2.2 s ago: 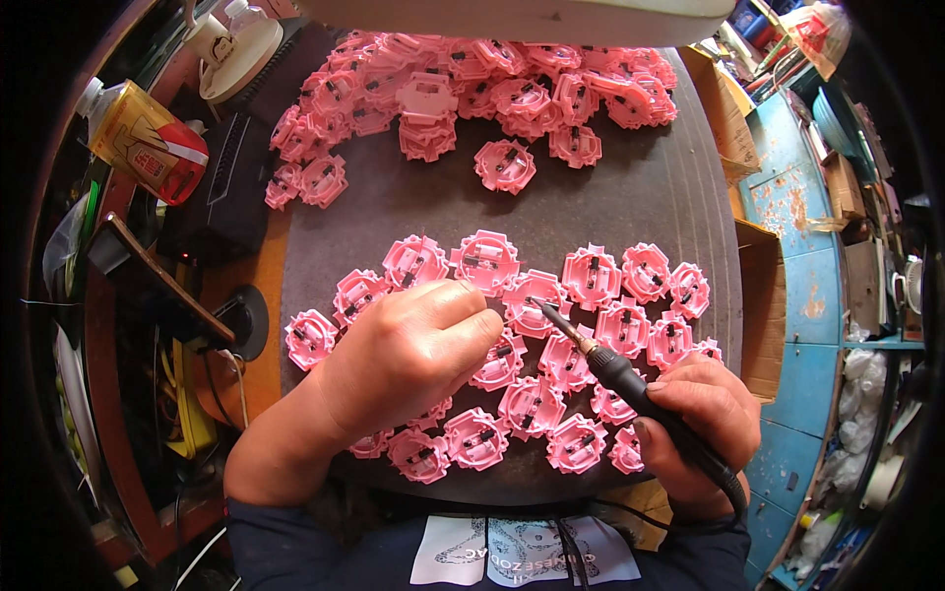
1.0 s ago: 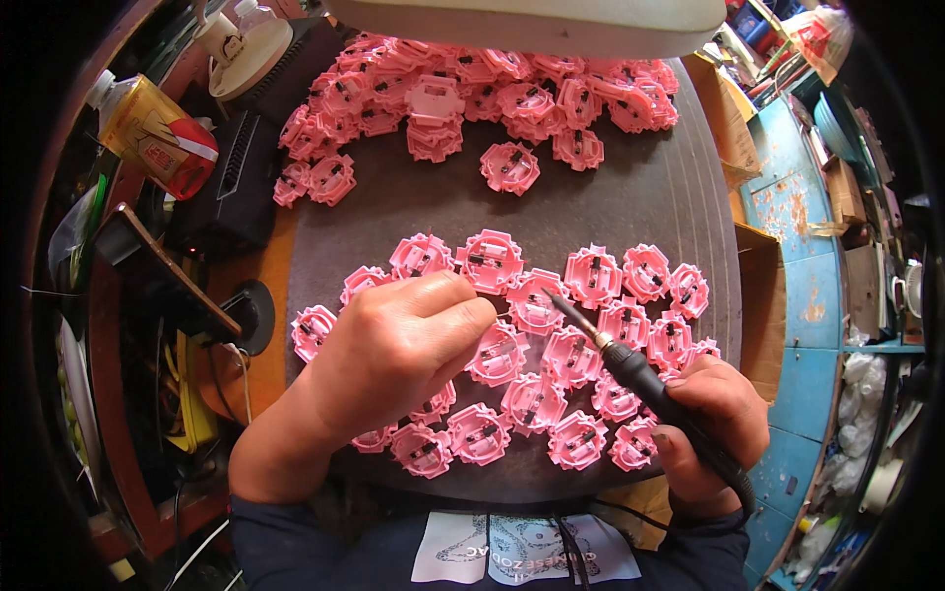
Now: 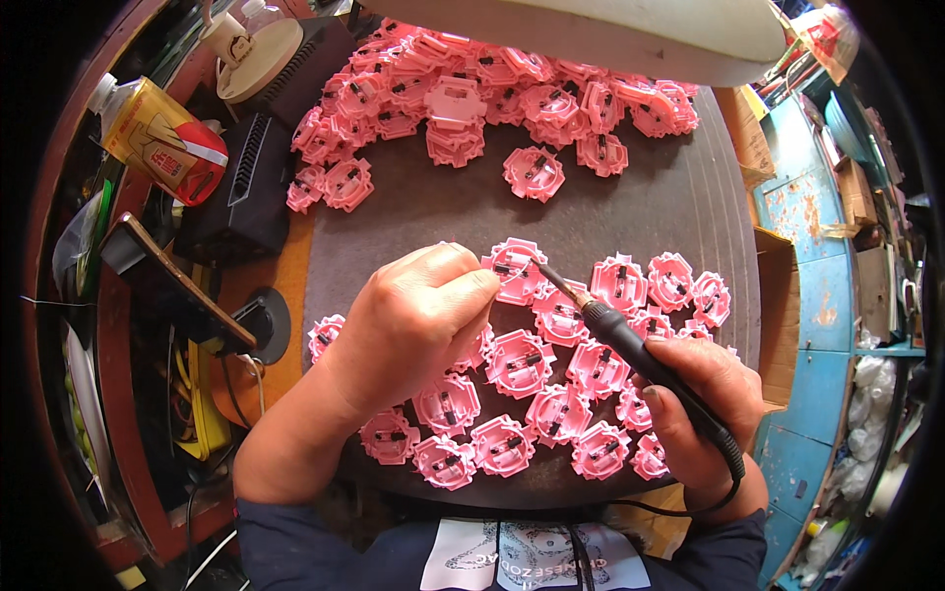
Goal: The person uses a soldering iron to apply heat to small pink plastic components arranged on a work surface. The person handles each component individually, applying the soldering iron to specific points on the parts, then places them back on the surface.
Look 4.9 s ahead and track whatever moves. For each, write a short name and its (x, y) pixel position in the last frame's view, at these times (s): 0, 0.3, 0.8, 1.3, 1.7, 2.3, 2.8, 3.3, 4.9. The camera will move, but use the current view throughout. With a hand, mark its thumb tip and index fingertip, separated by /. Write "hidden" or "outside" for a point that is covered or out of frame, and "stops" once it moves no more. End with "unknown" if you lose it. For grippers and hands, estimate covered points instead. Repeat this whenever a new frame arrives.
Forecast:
black soldering iron: (635, 352) (632, 350) (637, 349) (617, 355) (616, 356) (617, 347) (624, 361) (622, 361) (614, 439)
thin solder wire: (509, 275) (511, 272) (492, 264) (497, 269) (501, 265) (488, 262) (506, 270) (508, 267) (497, 375)
left hand: (483, 302)/(493, 287) (486, 300)/(497, 284) (475, 284)/(479, 271) (472, 291)/(481, 275) (473, 287)/(480, 274) (467, 279)/(468, 265) (477, 313)/(486, 295) (476, 312)/(487, 293) (465, 398)/(473, 386)
right hand: (638, 396)/(650, 344) (635, 396)/(648, 343) (635, 399)/(651, 343) (616, 399)/(626, 343) (615, 398)/(625, 342) (624, 397)/(631, 342) (643, 400)/(645, 360) (638, 403)/(640, 359) (634, 466)/(632, 443)

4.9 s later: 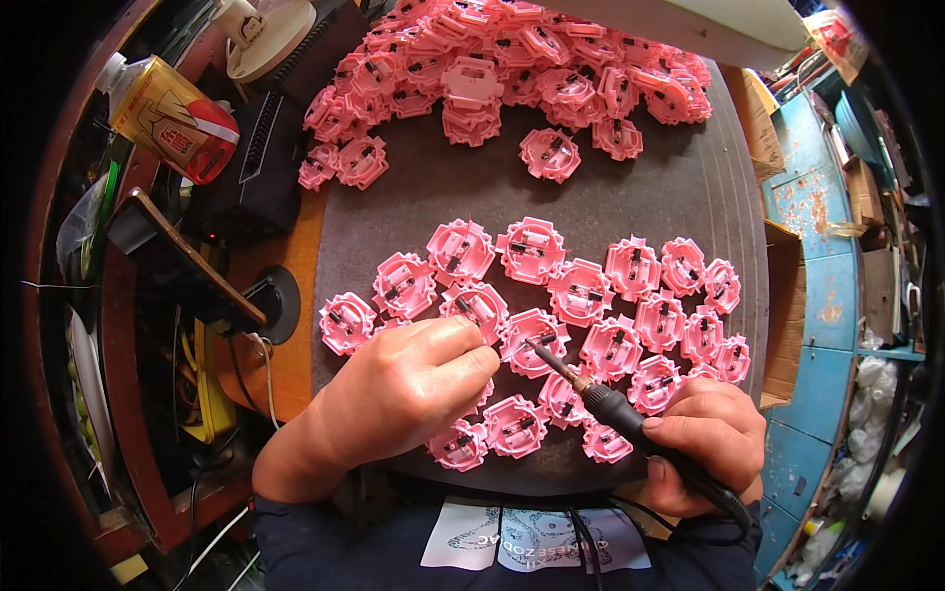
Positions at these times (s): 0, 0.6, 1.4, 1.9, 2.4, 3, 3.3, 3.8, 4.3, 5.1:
black soldering iron: (628, 421) (641, 420) (629, 434) (646, 433) (647, 431) (644, 431) (646, 432) (646, 483) (622, 507) (619, 507)
thin solder wire: (511, 355) (512, 348) (512, 366) (517, 369) (531, 357) (532, 354) (513, 358) (470, 438) (507, 443) (507, 444)
left hand: (477, 378)/(487, 366) (476, 376)/(490, 362) (476, 391)/(490, 379) (478, 391)/(494, 380) (495, 383)/(513, 372) (498, 379)/(516, 367) (478, 378)/(496, 367) (449, 444)/(456, 436) (473, 463)/(491, 456) (471, 465)/(490, 458)
right hand: (645, 449)/(646, 424) (650, 452)/(658, 423) (645, 465)/(646, 439) (659, 462)/(665, 437) (657, 458)/(664, 435) (656, 459)/(661, 435) (658, 458)/(665, 435) (654, 518)/(669, 491) (635, 532)/(637, 518) (630, 532)/(636, 512)

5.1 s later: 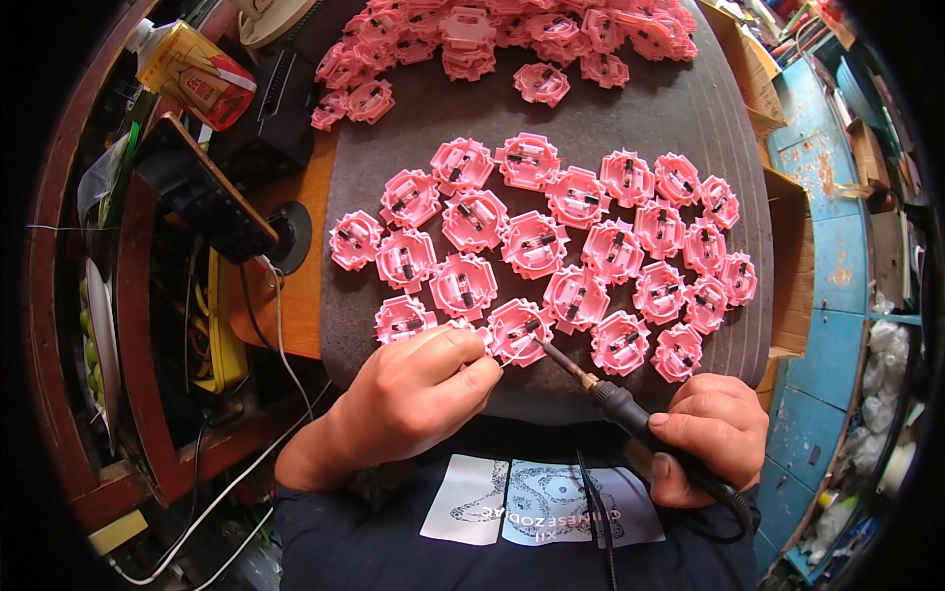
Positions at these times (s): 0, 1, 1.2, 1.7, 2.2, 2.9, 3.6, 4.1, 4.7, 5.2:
black soldering iron: (633, 418) (633, 417) (633, 417) (627, 430) (617, 428) (616, 426) (616, 411) (609, 411) (608, 412) (660, 388)
thin solder wire: (514, 356) (517, 352) (519, 351) (501, 366) (503, 362) (505, 359) (505, 339) (505, 338) (507, 338) (465, 323)
left hand: (478, 383)/(496, 367) (482, 382)/(500, 360) (483, 379)/(500, 364) (469, 386)/(481, 373) (473, 384)/(488, 371) (474, 384)/(490, 369) (480, 368)/(489, 351) (482, 366)/(490, 347) (479, 362)/(488, 345) (444, 330)/(441, 323)

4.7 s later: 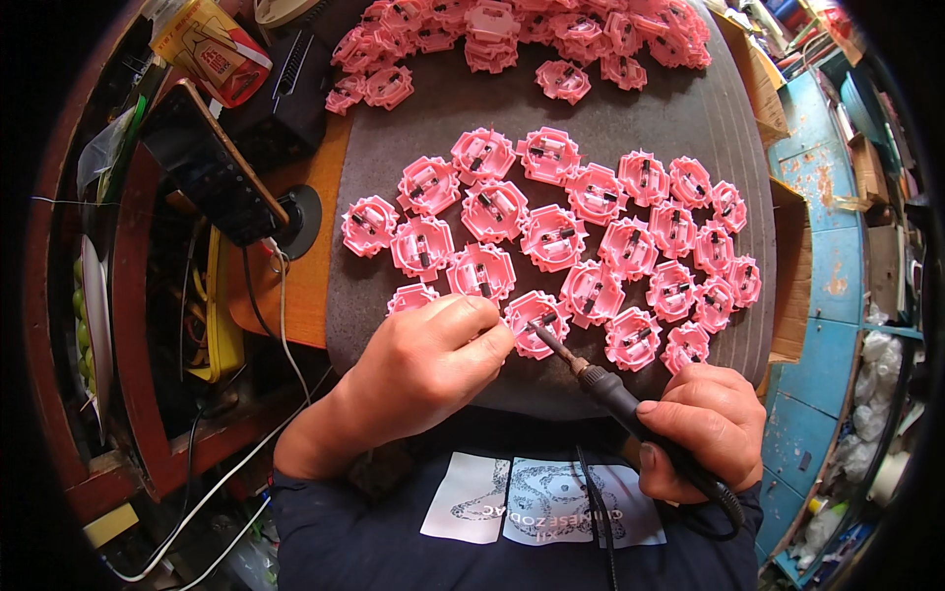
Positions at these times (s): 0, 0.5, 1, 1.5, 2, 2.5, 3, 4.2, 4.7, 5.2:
black soldering iron: (625, 405) (675, 382) (688, 377) (683, 374) (682, 376) (688, 373) (685, 372) (680, 367) (673, 366) (673, 378)
thin solder wire: (521, 331) (486, 313) (589, 303) (585, 303) (585, 298) (583, 295) (585, 296) (574, 293) (573, 292) (568, 307)
left hand: (492, 354)/(503, 337) (462, 319)/(463, 311) (541, 332)/(569, 311) (540, 333)/(566, 309) (546, 327)/(569, 306) (543, 314)/(562, 301) (543, 321)/(567, 302) (533, 315)/(551, 297) (536, 315)/(553, 297) (525, 333)/(549, 313)
right hand: (638, 439)/(641, 403) (682, 427)/(700, 392) (694, 418)/(710, 385) (688, 417)/(704, 382) (688, 416)/(704, 382) (691, 415)/(707, 380) (690, 416)/(707, 379) (685, 411)/(703, 373) (679, 408)/(694, 371) (681, 419)/(694, 385)

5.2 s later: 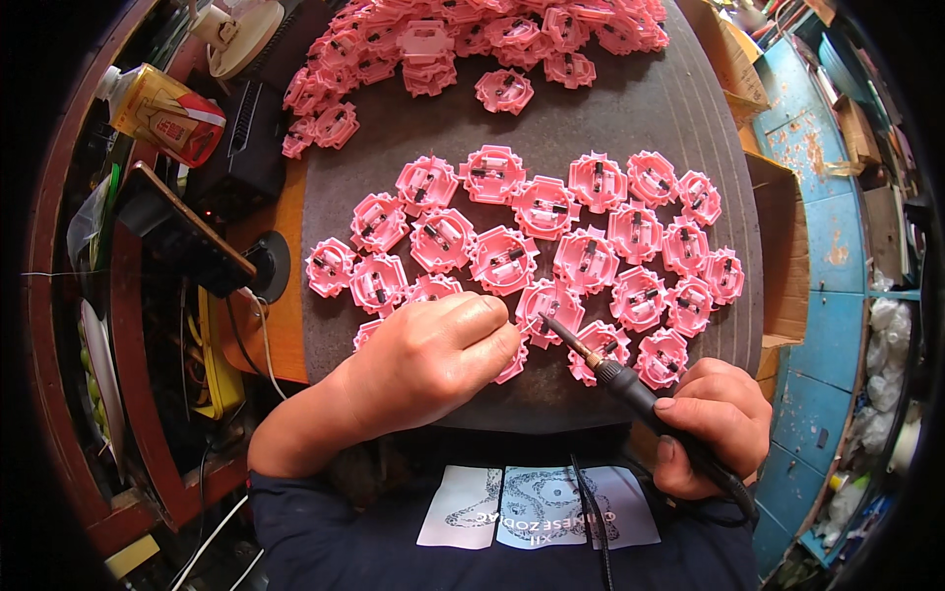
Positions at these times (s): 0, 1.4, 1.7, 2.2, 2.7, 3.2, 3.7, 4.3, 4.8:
black soldering iron: (638, 396) (635, 399) (635, 400) (643, 402) (559, 452) (550, 453) stops
thin solder wire: (529, 327) (531, 322) (493, 342) (404, 363) (434, 394) (441, 394) (441, 393) (443, 385) (428, 392)
left hand: (489, 357)/(508, 336) (494, 352)/(510, 330) (464, 353)/(474, 344) (394, 374)/(388, 362) (411, 406)/(411, 398) (419, 409)/(421, 401) (418, 408)/(419, 401) (421, 406)/(424, 396) (415, 403)/(410, 396)
right hand: (652, 436)/(658, 403) (648, 437)/(656, 405) (649, 438)/(657, 406) (654, 448)/(672, 408) (579, 489)/(576, 460) (575, 485)/(562, 460) (571, 487)/(561, 461) stops

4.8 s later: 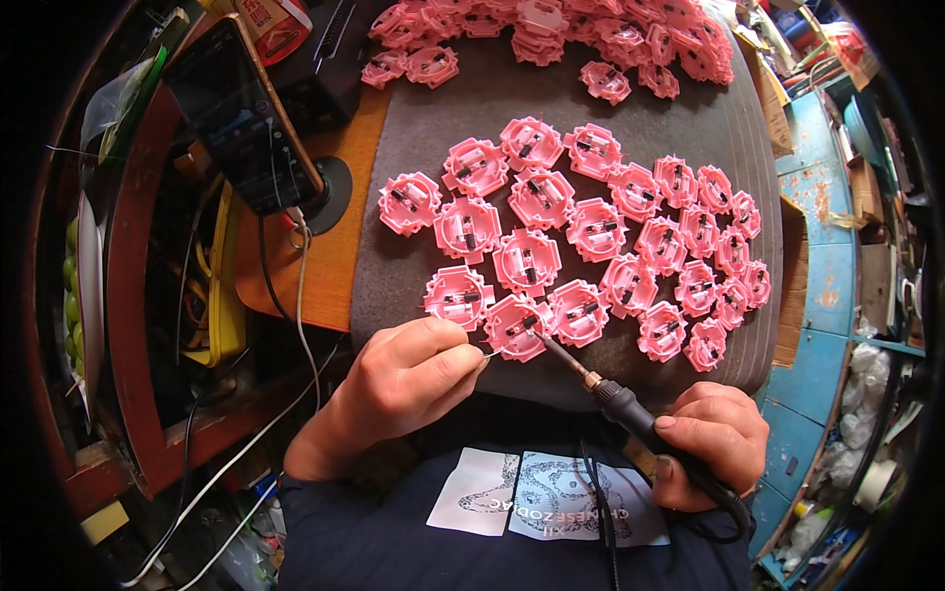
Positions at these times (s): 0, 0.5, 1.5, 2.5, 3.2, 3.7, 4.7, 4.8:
black soldering iron: (636, 417) (623, 416) (604, 415) (622, 419) (615, 428) (613, 428) (620, 401) (615, 395)
thin solder wire: (495, 353) (492, 348) (501, 340) (497, 350) (510, 353) (512, 349) (428, 321) (422, 316)
left hand: (473, 364)/(479, 354) (467, 362)/(475, 351) (476, 356)/(480, 345) (475, 365)/(477, 355) (483, 371)/(492, 358) (485, 370)/(495, 357) (418, 337)/(408, 323) (417, 331)/(408, 318)
right hand: (646, 454)/(657, 418) (633, 458)/(644, 419) (614, 459)/(624, 422) (630, 461)/(640, 425) (626, 466)/(634, 435) (626, 463)/(632, 431) (622, 461)/(649, 407) (619, 454)/(645, 399)

